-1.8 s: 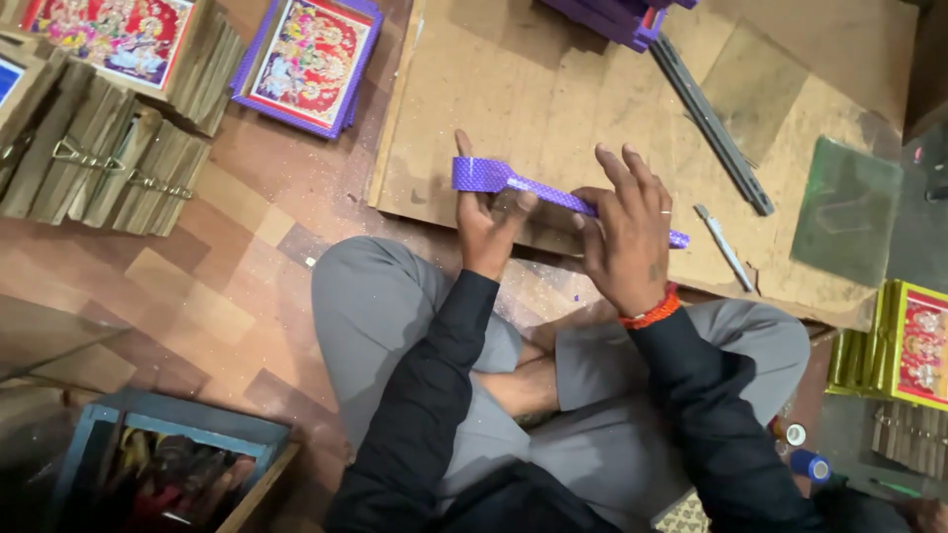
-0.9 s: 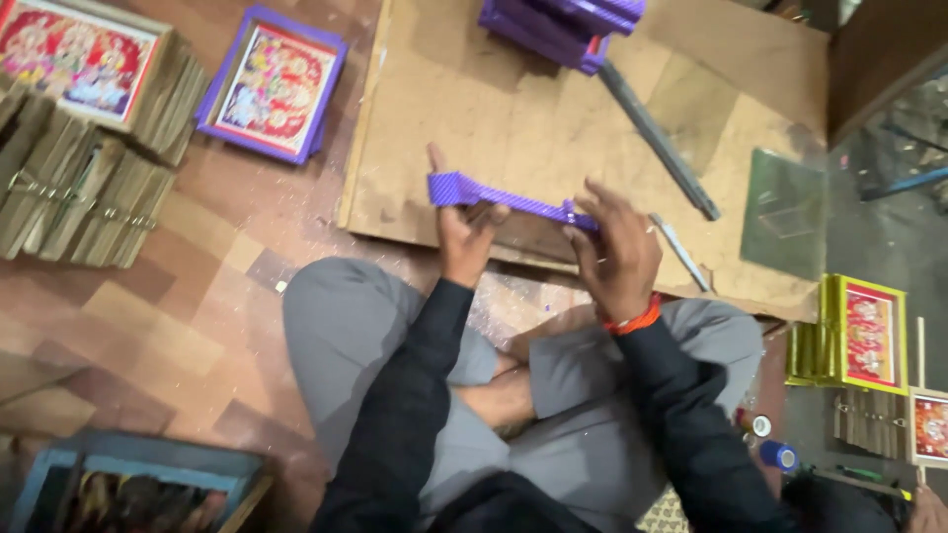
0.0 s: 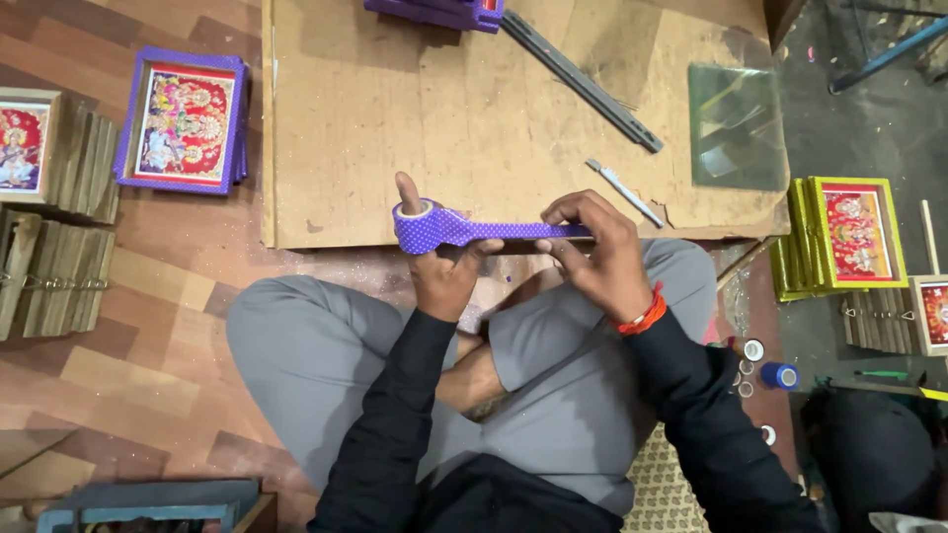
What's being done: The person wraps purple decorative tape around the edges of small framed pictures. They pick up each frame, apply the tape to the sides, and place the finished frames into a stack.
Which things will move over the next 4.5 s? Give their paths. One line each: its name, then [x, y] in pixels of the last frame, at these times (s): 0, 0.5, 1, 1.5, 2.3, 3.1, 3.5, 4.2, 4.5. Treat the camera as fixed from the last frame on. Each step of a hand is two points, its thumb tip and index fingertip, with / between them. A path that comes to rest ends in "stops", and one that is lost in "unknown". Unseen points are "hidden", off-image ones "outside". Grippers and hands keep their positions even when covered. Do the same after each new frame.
purple dotted tape roll: [416, 227] [417, 223] [417, 215] [412, 198] [293, 171] [341, 207] [378, 204] [376, 196] [329, 178]
purple-edged framed deity picture: [518, 232] [525, 230] [516, 225] [509, 215] [437, 264] [447, 282] [456, 290] [457, 292] [453, 238]
left hand: [504, 243]/[394, 182] [507, 240]/[393, 179] [504, 235]/[391, 170] [500, 220]/[399, 143] [336, 187]/[292, 140] [399, 204]/[332, 156] [435, 215]/[406, 179] [413, 222]/[373, 156] [420, 196]/[314, 128]
right hand: [542, 242]/[554, 218] [547, 242]/[568, 222] [550, 236]/[557, 213] [529, 235]/[524, 206] [476, 262]/[478, 242] [509, 277]/[515, 249] [543, 277]/[526, 239] [444, 227]/[462, 220] [473, 202]/[485, 205]

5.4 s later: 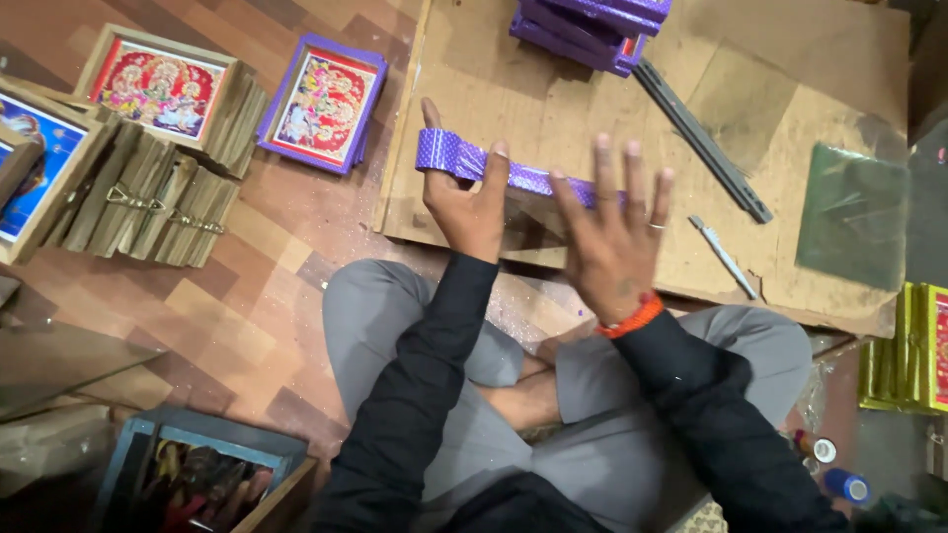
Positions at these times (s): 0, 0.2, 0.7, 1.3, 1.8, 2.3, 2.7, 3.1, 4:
purple dotted tape roll: [436, 151] [433, 152] [435, 167] [431, 182] [433, 185] [439, 164] [459, 142] [464, 139] [420, 150]
purple-edged framed deity picture: [545, 200] [556, 206] [564, 208] [577, 220] [580, 223] [597, 211] [571, 189] [581, 186] [574, 191]
slim grey and white hand tool: [723, 256] [709, 241] [666, 195] [590, 115] [534, 91] [716, 256] stops
left hand: [500, 147]/[422, 103] [503, 149]/[423, 106] [517, 184]/[423, 128] [527, 206]/[415, 140] [528, 206]/[413, 140] [529, 196]/[442, 131] [502, 173]/[468, 109] [503, 161]/[472, 106] [508, 160]/[455, 132]
right hand: [577, 208]/[557, 166] [656, 235]/[655, 200] [642, 186]/[661, 159] [614, 89]/[639, 60] [534, 110]/[565, 65] [650, 142]/[662, 121] [577, 223]/[573, 190] [518, 186]/[519, 157] [527, 187]/[523, 154]

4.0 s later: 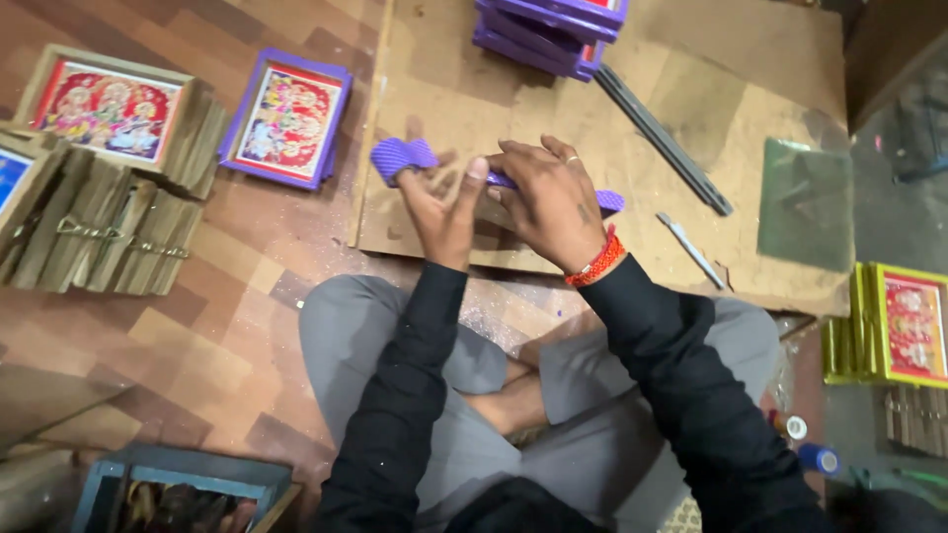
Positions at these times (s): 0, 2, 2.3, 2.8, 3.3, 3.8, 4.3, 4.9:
purple dotted tape roll: [391, 160] [406, 209] stops
purple-edged framed deity picture: [545, 192] [285, 119] stops
wooden framed red deity picture: [110, 111] [110, 111] [110, 111] outside [425, 154] [524, 177] [541, 221] [532, 223]
clear glass pane: [806, 204] [806, 204] [806, 204] [806, 204] [806, 204] [810, 209] [831, 210] [532, 223]
slim grey and white hand tool: [692, 252] [692, 252] [692, 252] [675, 225] [683, 240] [690, 253] stops
left hand: [479, 166]/[425, 141] [255, 136]/[230, 145] [208, 134]/[154, 87] [223, 76]/[208, 34] [357, 163]/[360, 143] [520, 226]/[524, 185] [521, 247]/[526, 220] [471, 259]/[462, 216]
right hand: [500, 192]/[494, 159] [492, 351]/[391, 464] [476, 326]/[414, 383] [668, 227]/[672, 210] [624, 231]/[624, 204] [787, 275]/[811, 227] [854, 254]/[852, 253] [601, 239]/[606, 220]

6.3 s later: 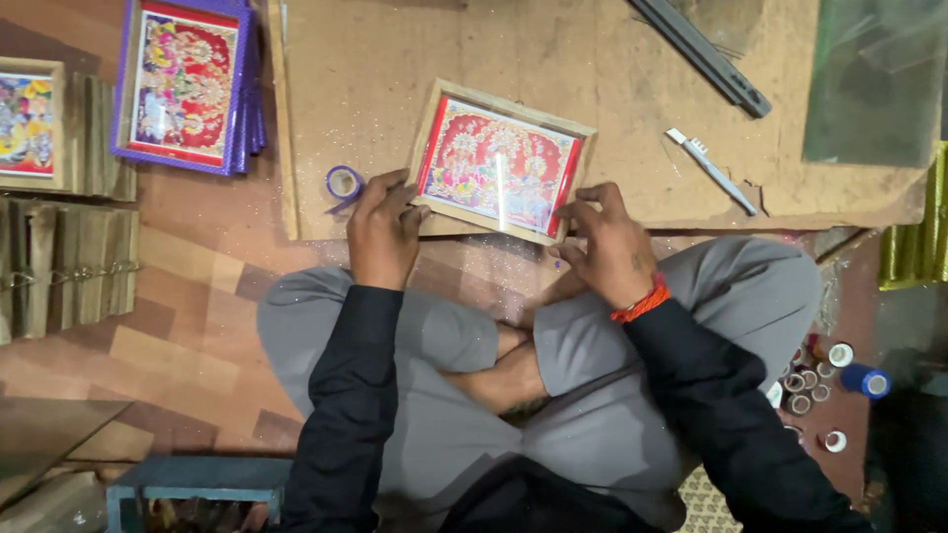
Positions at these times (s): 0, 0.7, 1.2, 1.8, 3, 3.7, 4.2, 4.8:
purple dotted tape roll: [344, 184] [344, 184] [420, 210] [393, 235] [367, 203] [372, 200] [383, 199] [397, 198]
left hand: [423, 211]/[414, 187] [402, 202]/[394, 171] [431, 229]/[410, 194] [421, 225]/[418, 228] [395, 182]/[388, 196] [401, 182]/[384, 195] [550, 244]/[499, 176] [415, 192]/[405, 176]
right hand: [564, 238]/[566, 208] [577, 77]/[580, 62] [561, 250]/[554, 213] [566, 307]/[567, 279] [580, 291]/[552, 248] [565, 251]/[550, 218] [566, 229]/[537, 206] [560, 237]/[540, 210]

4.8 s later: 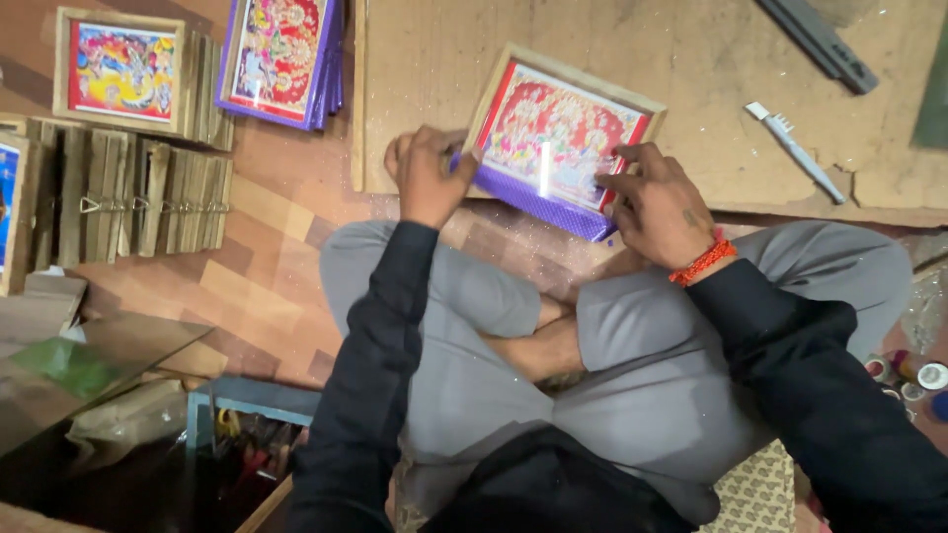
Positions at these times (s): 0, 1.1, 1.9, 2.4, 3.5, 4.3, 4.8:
purple dotted tape roll: [456, 163] hidden hidden hidden hidden [469, 56] [418, 93]
wooden framed red deity picture: [563, 136] [551, 154] [566, 146] [556, 147] [557, 148] [540, 139] [519, 135]
clear glass pane: [563, 136] [551, 154] [566, 146] [556, 147] [557, 148] hidden hidden
left hand: [475, 156]/[466, 141] [470, 217]/[481, 172] [467, 217]/[476, 180] [465, 210]/[480, 174] [468, 209]/[483, 170] [442, 74]/[462, 81] [429, 101]/[430, 86]
right hand: [616, 210]/[598, 181] [600, 234]/[580, 185] [480, 211]/[455, 126] [615, 226]/[573, 159] [580, 204]/[567, 202] [571, 160]/[581, 132] [551, 152]/[552, 125]

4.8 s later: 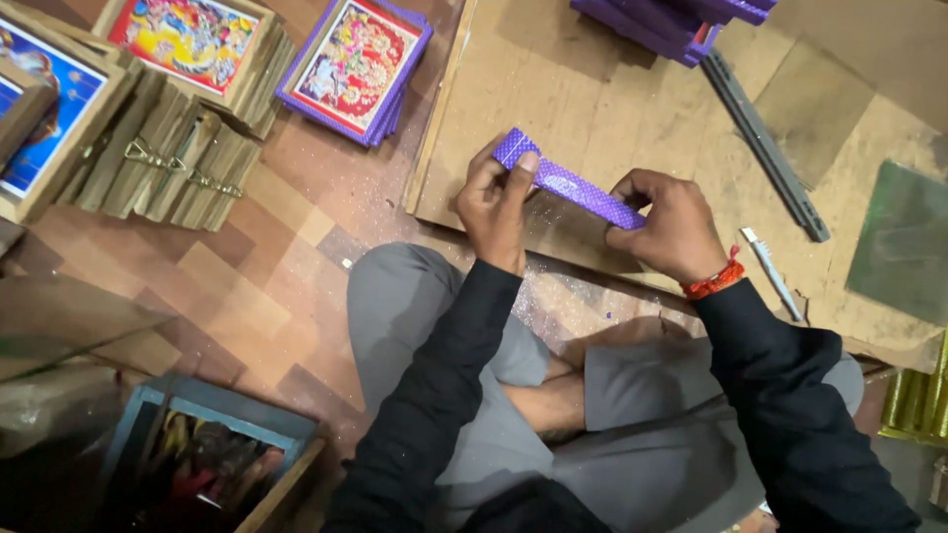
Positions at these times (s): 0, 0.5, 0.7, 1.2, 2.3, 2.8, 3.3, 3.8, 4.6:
purple dotted tape roll: [515, 150] [549, 135] [582, 124] [526, 133] [538, 130] [527, 130] [523, 150] stops
wooden framed red deity picture: [581, 207] [607, 207] [620, 208] [607, 208] [613, 206] [603, 205] [604, 197] [635, 208] [632, 222]
left hand: [528, 158]/[523, 146] [572, 150]/[568, 116] [597, 149]/[595, 122] [566, 161]/[551, 116] [611, 200]/[551, 130] [571, 179]/[541, 119] [573, 182]/[521, 117] [577, 194]/[519, 128] [580, 196]/[521, 122]
right hand: [614, 229]/[619, 207] [621, 219]/[629, 197] [621, 217]/[630, 198] [622, 217]/[632, 200] [631, 213]/[637, 191] [630, 214]/[637, 190] [616, 213]/[612, 151] [564, 180]/[563, 152] [705, 260]/[722, 241]

